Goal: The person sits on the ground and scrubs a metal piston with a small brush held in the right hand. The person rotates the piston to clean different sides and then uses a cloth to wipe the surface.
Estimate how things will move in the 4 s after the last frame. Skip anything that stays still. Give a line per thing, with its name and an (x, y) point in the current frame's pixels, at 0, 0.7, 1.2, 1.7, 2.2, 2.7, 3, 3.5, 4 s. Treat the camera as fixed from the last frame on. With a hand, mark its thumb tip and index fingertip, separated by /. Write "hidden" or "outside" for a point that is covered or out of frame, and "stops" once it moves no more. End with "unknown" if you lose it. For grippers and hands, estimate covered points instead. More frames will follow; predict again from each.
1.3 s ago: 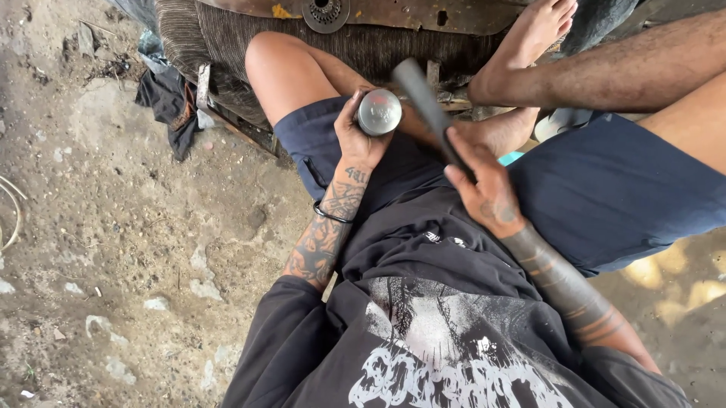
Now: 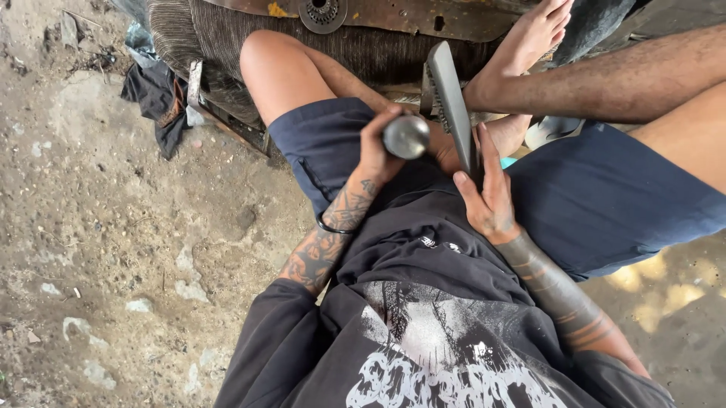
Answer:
silver metal piston: (405, 136) (381, 124) (379, 126) (388, 126) (393, 126) (385, 116) (381, 123) (387, 123) (391, 127)
dark gray wire brush: (453, 108) (422, 129) (423, 131) (420, 129) (427, 124) (429, 116) (417, 130) (415, 140) (425, 121)
left hand: (403, 110)/(408, 112) (364, 95)/(386, 106) (365, 98)/(383, 105) (364, 97)/(383, 102) (367, 96)/(386, 103) (365, 97)/(380, 104) (366, 100)/(380, 105) (366, 101)/(379, 105) (367, 102)/(391, 104)
right hand: (460, 171)/(480, 123) (442, 175)/(448, 138) (442, 174)/(449, 136) (441, 177)/(447, 140) (444, 174)/(450, 137) (446, 169)/(453, 132) (441, 174)/(448, 136) (439, 179)/(446, 140) (446, 168)/(458, 134)

